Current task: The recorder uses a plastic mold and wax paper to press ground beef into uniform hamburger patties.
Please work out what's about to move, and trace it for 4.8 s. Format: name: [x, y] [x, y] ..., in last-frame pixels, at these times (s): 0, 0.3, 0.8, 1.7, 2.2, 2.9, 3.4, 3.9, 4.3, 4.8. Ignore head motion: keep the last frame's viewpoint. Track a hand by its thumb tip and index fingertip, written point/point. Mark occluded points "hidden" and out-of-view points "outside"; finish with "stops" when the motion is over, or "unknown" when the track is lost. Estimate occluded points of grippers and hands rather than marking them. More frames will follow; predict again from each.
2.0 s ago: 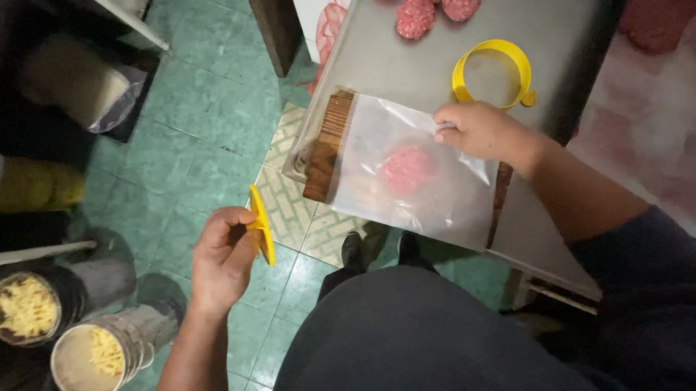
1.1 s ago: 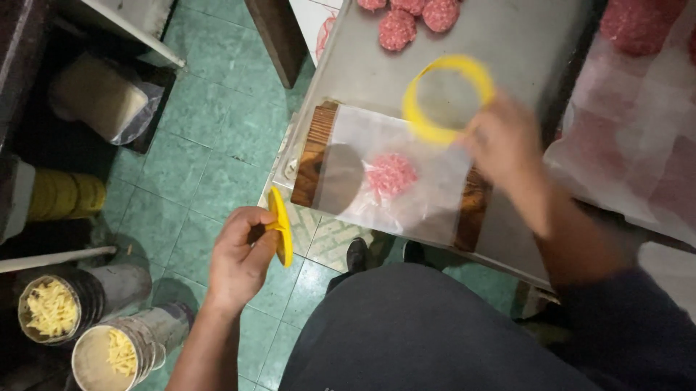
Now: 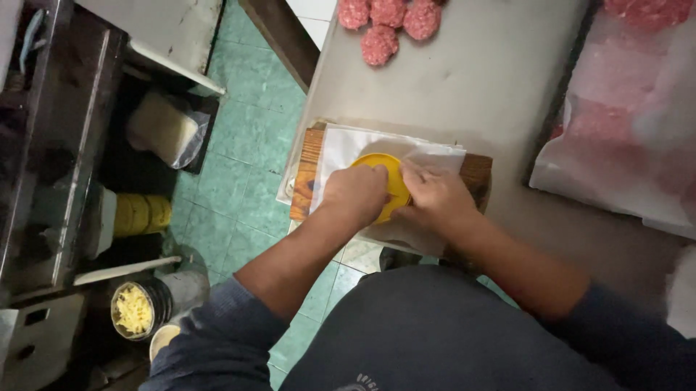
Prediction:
yellow plastic press disc: [381, 188] [383, 190] [380, 190] [379, 181] [374, 192] [381, 190] [380, 190] [379, 185] [388, 186] [394, 196]
yellow plastic ring mold: [383, 188] [386, 182] [385, 186] [380, 180] [375, 192] [464, 90] stops
left hand: [388, 199]/[376, 185] [388, 191]/[382, 187] [381, 193]/[377, 188] [385, 198]/[383, 198] [353, 185]/[336, 172] [383, 207]/[374, 189] [381, 202]/[375, 188] [379, 189]/[365, 186] [386, 191]/[377, 187] [396, 203]/[385, 190]
right hand: [399, 212]/[403, 165] [402, 216]/[407, 168] [405, 208]/[409, 170] [405, 214]/[405, 181] [402, 215]/[411, 201] [440, 178]/[453, 151] [445, 168]/[460, 165] [449, 167]/[464, 166] [445, 169]/[459, 165] [444, 166]/[456, 164]

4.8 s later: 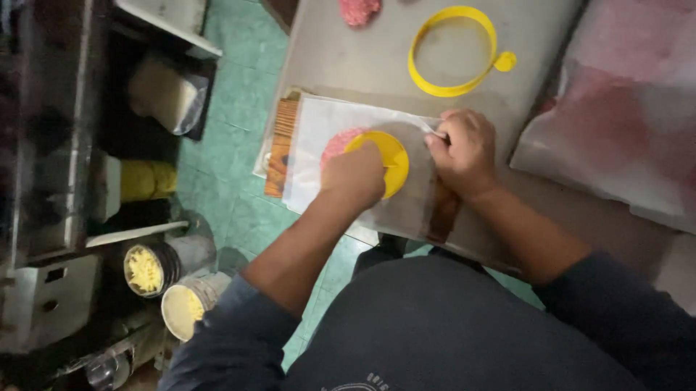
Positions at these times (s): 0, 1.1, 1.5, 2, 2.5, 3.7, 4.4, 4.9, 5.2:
yellow plastic press disc: [377, 166] [349, 173] [358, 164] [366, 157] [347, 168] [468, 26] [496, 16] stops
translucent wax paper sheet: [363, 165] [367, 171] [364, 164] [368, 167] [376, 160] [478, 14] [498, 8] stops
translucent wax paper sheet: [363, 165] [363, 165] [363, 165] [363, 165] [363, 165] [363, 165] [372, 148] [293, 186] [301, 189]
ground beef portion: [356, 162] [356, 162] [356, 162] [356, 162] [356, 162] [356, 162] [376, 151] [293, 193] [265, 194]
left hand: [381, 174]/[370, 161] [345, 179]/[336, 169] [355, 173]/[348, 160] [357, 170]/[356, 163] [334, 183]/[328, 167] [476, 22]/[458, 5] [288, 191]/[283, 179] [240, 158]/[312, 141] [182, 180]/[277, 151]
right hand: [431, 134]/[444, 132] [432, 139]/[447, 138] [432, 141]/[446, 138] [431, 142]/[445, 138] [437, 132]/[450, 129] outside [433, 140]/[441, 128] [266, 182]/[264, 167] [286, 155]/[290, 150]

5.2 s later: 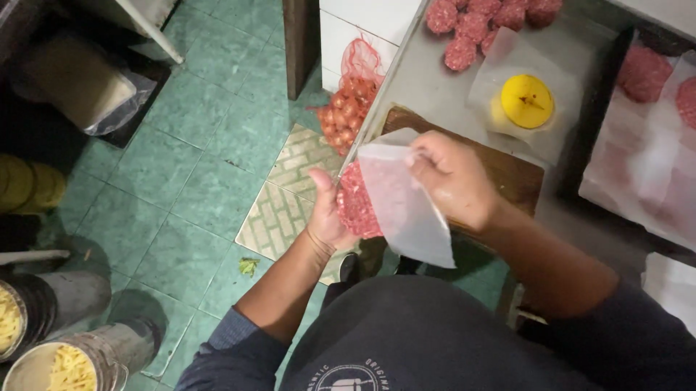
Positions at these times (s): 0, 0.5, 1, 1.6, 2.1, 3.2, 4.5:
translucent wax paper sheet: [405, 199] [452, 171] [458, 162] [484, 160] stops
ground beef portion: [364, 200] [347, 192] [376, 185] [680, 146] [648, 112] [659, 114] [659, 114]
ground beef portion: [543, 10] [543, 10] [543, 10] [543, 10] [543, 10] [559, 12] hidden
left hand: [305, 171]/[390, 161] [277, 171]/[356, 155] [329, 158]/[384, 146] outside [688, 52]/[684, 76] [581, 16]/outside [464, 187]/[471, 167]
right hand: [410, 165]/[408, 161] [510, 138]/[507, 146] [512, 149]/[519, 139] outside/[689, 129] [669, 103]/[654, 103] outside [494, 230]/[501, 198]

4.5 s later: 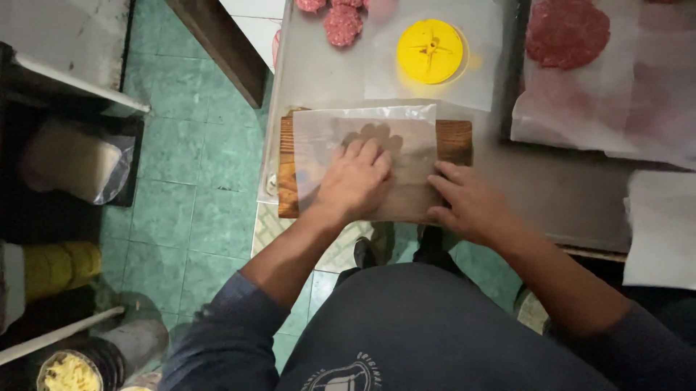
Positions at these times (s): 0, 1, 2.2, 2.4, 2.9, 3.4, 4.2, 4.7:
yellow plastic press disc: [431, 51] [439, 35] [269, 194] [265, 199] [298, 209] [310, 222] stops
yellow plastic ring mold: [434, 58] [434, 58] [434, 58] [434, 58] [434, 58] [434, 58] [434, 58] [448, 46]
translucent wax paper sheet: [432, 52] [439, 31] [398, 29] [392, 102] [401, 163] [387, 160] [393, 152] [388, 156]
left hand: [385, 182]/[386, 159] [449, 50]/[451, 18] [261, 199]/[257, 187] [258, 205]/[254, 194] [291, 215]/[288, 203] [302, 229]/[300, 217] stops
right hand: [433, 215]/[432, 178] [496, 33]/[494, 8] [403, 3]/outside [439, 49]/[432, 28] [445, 125]/[440, 101] [397, 121]/[396, 115] [372, 200]/[356, 150] [455, 78]/[469, 76]

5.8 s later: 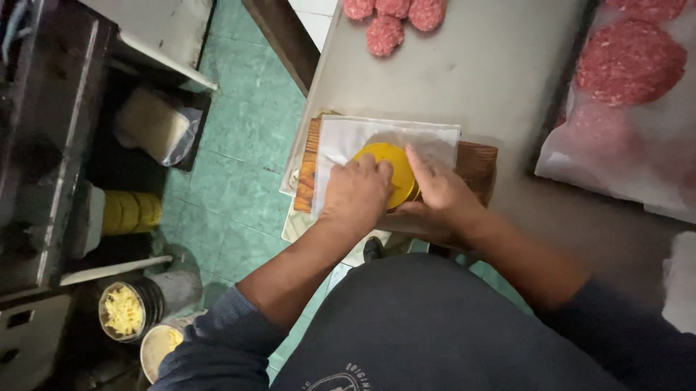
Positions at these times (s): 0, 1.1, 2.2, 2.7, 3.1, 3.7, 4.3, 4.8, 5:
yellow plastic press disc: [383, 175] [386, 176] [382, 162] [391, 175] [380, 177] [381, 187] [381, 181] [394, 177] [400, 179]
yellow plastic ring mold: [387, 177] [394, 164] [389, 153] [394, 174] [471, 75] [486, 79] stops
left hand: [387, 187]/[379, 175] [388, 182]/[385, 182] [396, 193]/[388, 185] [376, 167]/[353, 156] [394, 192]/[374, 170] [389, 206]/[375, 186] [380, 188]/[368, 180] [390, 187]/[386, 183] [391, 186]/[388, 181]
right hand: [398, 211]/[415, 143] [405, 202]/[406, 164] [404, 199]/[404, 155] [410, 198]/[418, 184] [470, 117]/[488, 97] [434, 165]/[452, 148] [441, 160]/[457, 155] [438, 162]/[450, 152] [434, 158]/[449, 151]

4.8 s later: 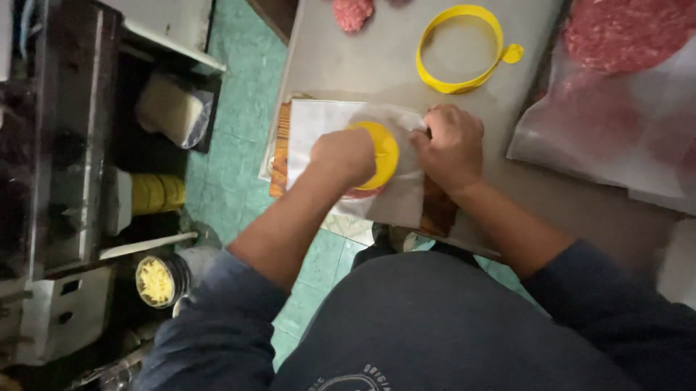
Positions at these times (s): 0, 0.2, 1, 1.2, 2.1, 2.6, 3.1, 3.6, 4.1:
yellow plastic press disc: [369, 155] [375, 157] [340, 169] [337, 165] [355, 150] [361, 155] [337, 171] [252, 212] [300, 132]
translucent wax paper sheet: [357, 162] [356, 159] [351, 160] [348, 160] [352, 156] [349, 159] [342, 160] [307, 164] [289, 126]
left hand: [365, 166]/[363, 162] [366, 165]/[365, 160] [346, 176]/[335, 167] [341, 173]/[331, 164] [355, 159]/[349, 146] [366, 169]/[357, 158] [349, 177]/[344, 165] [276, 211]/[269, 199] [326, 149]/[312, 135]
right hand: [413, 137]/[424, 126] [409, 133]/[424, 125] [412, 133]/[425, 120] [412, 132]/[425, 120] [412, 133]/[425, 121] [409, 134]/[423, 126] [412, 128]/[428, 118] [381, 143]/[370, 127] [369, 99]/[366, 81]

